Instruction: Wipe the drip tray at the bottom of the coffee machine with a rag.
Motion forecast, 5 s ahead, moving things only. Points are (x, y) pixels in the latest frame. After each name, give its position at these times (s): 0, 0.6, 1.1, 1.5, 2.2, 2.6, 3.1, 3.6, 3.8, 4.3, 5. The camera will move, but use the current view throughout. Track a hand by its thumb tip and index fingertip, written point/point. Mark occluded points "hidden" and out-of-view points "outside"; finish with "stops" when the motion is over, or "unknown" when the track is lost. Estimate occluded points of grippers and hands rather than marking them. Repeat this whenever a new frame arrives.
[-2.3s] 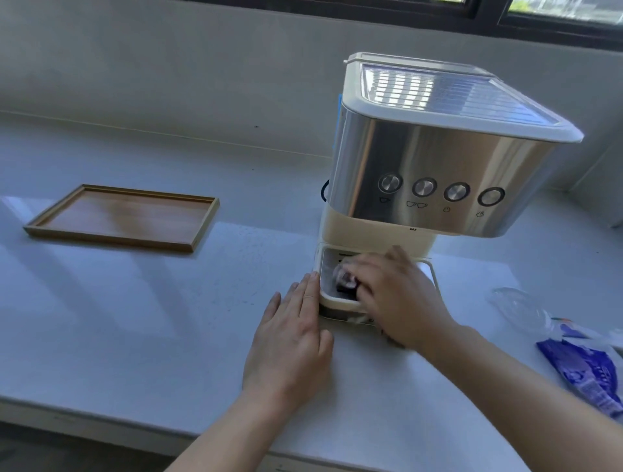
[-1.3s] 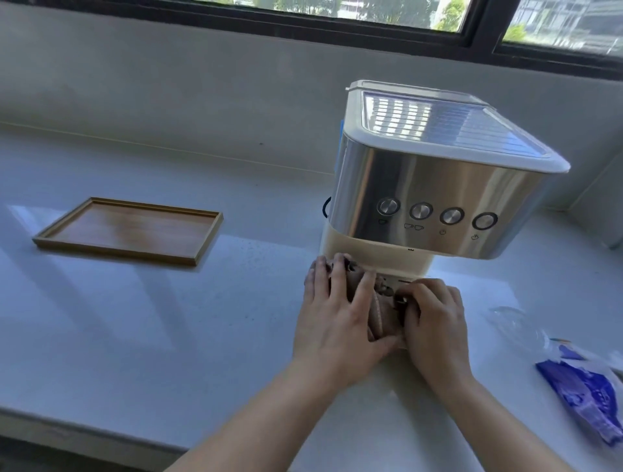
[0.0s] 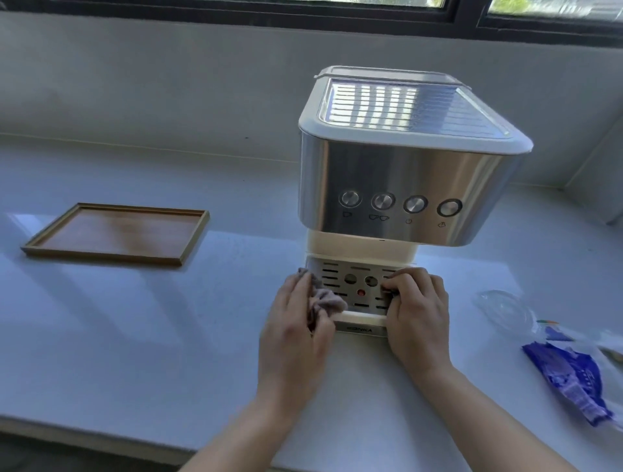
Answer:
gray-brown rag: (323, 300) (376, 323) (391, 329) (357, 299) (423, 276) (429, 333) (393, 373) (293, 365) (326, 350) (402, 322) (313, 392)
left hand: (319, 309)/(324, 284) (372, 302)/(374, 273) (330, 292)/(333, 272) (329, 297)/(332, 277) (327, 295)/(332, 277) (326, 296)/(331, 280) (328, 291)/(336, 274) (275, 295)/(278, 271) (286, 305)/(292, 274) (309, 312)/(315, 277) (333, 409)/(336, 339)
right hand: (401, 299)/(389, 291) (383, 307)/(370, 269) (399, 334)/(387, 301) (353, 280)/(353, 263) (434, 264)/(415, 254) (440, 326)/(440, 327) (394, 379)/(403, 357) (301, 363)/(292, 351) (337, 349)/(320, 327) (415, 324)/(411, 318) (314, 401)/(307, 342)

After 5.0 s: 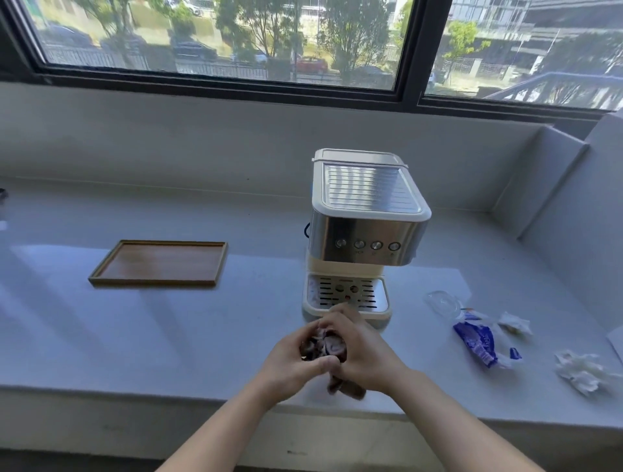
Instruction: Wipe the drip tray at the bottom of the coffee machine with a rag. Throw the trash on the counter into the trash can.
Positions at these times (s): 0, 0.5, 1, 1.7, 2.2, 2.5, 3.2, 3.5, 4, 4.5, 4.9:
gray-brown rag: (328, 350) (272, 338) (202, 308) (200, 325) (200, 319) stops
large crumpled white tissue: (582, 372) (582, 372) (582, 372) (582, 372) (582, 372) (582, 372) (582, 372) (582, 372) (582, 372) (567, 369) (543, 374)
left hand: (339, 361)/(337, 324) (260, 354)/(272, 342) (178, 315)/(192, 295) (175, 321)/(183, 308) (166, 325)/(178, 292) (178, 309)/(187, 280) (276, 338)/(285, 310) (365, 382)/(366, 354) (493, 406)/(483, 373) (513, 362)/(517, 335) (486, 357)/(491, 354)
right hand: (326, 361)/(319, 328) (283, 360)/(261, 314) (210, 317)/(187, 283) (205, 316)/(190, 292) (206, 321)/(207, 286) (220, 310)/(228, 284) (326, 355)/(338, 323) (431, 402)/(439, 364) (566, 432)/(560, 395) (598, 387)/(596, 357) (583, 385)/(565, 360)

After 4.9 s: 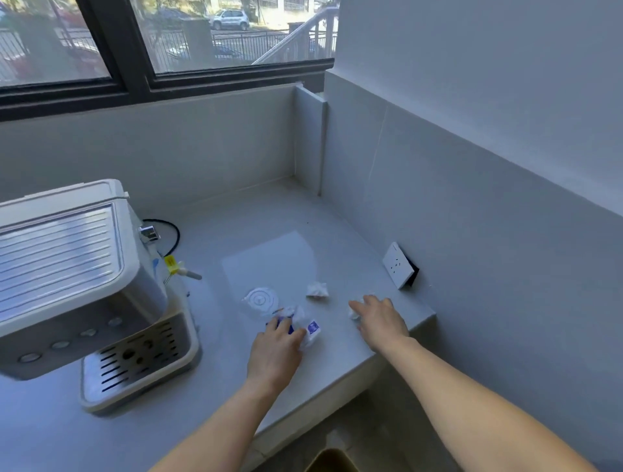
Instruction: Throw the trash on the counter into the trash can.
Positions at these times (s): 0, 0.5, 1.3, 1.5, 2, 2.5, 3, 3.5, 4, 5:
blue and clear plastic wrapper: (302, 327) (319, 335) outside outside outside outside stops
large crumpled white tissue: (355, 312) (351, 329) (358, 434) (357, 465) outside outside stops
left hand: (292, 345)/(299, 337) (312, 361)/(321, 360) outside outside outside outside outside outside (313, 471)/(298, 429) (263, 309)/(257, 281)
right hand: (367, 323)/(355, 306) (366, 329)/(359, 328) (378, 450)/(370, 448) outside/(362, 467) outside outside outside outside/(367, 468) (364, 427)/(355, 394) (311, 294)/(310, 282)

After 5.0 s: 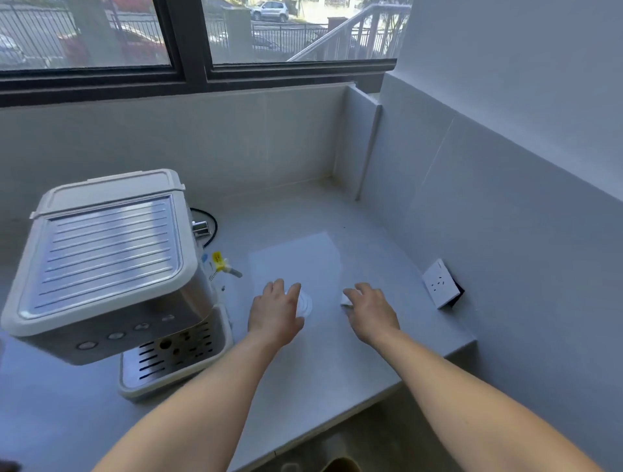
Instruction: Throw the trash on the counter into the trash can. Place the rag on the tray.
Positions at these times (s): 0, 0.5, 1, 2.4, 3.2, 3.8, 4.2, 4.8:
small crumpled stained tissue: (347, 300) (351, 320) (356, 341) outside outside outside hidden hidden
clear plastic lid: (300, 304) (311, 299) (319, 323) outside hidden hidden hidden hidden
left hand: (299, 314)/(294, 284) (299, 312)/(304, 305) (310, 341)/(311, 335) outside outside outside outside outside
right hand: (348, 303)/(347, 290) (362, 319)/(358, 319) (362, 339)/(354, 334) outside outside outside outside outside

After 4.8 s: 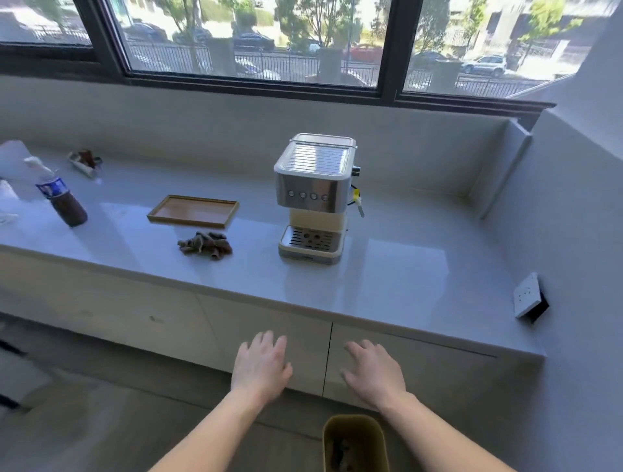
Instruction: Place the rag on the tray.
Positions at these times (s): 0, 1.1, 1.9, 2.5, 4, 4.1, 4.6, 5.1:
gray-brown rag: (205, 245) (205, 245) (216, 248) (209, 248) (201, 212) (202, 216) (202, 216) (200, 212)
left hand: (289, 360)/(282, 341) (169, 263)/(167, 251) (203, 248)/(207, 222) (188, 241)/(198, 234) (179, 205)/(192, 195) (180, 207)/(194, 198) (182, 207)/(196, 199) (180, 197)/(192, 188)
right hand: (342, 367)/(344, 343) (213, 262)/(219, 249) (214, 254)/(216, 224) (209, 243)/(207, 236) (199, 207)/(198, 199) (200, 209)/(200, 202) (204, 210)/(202, 203) (206, 196)/(208, 192)

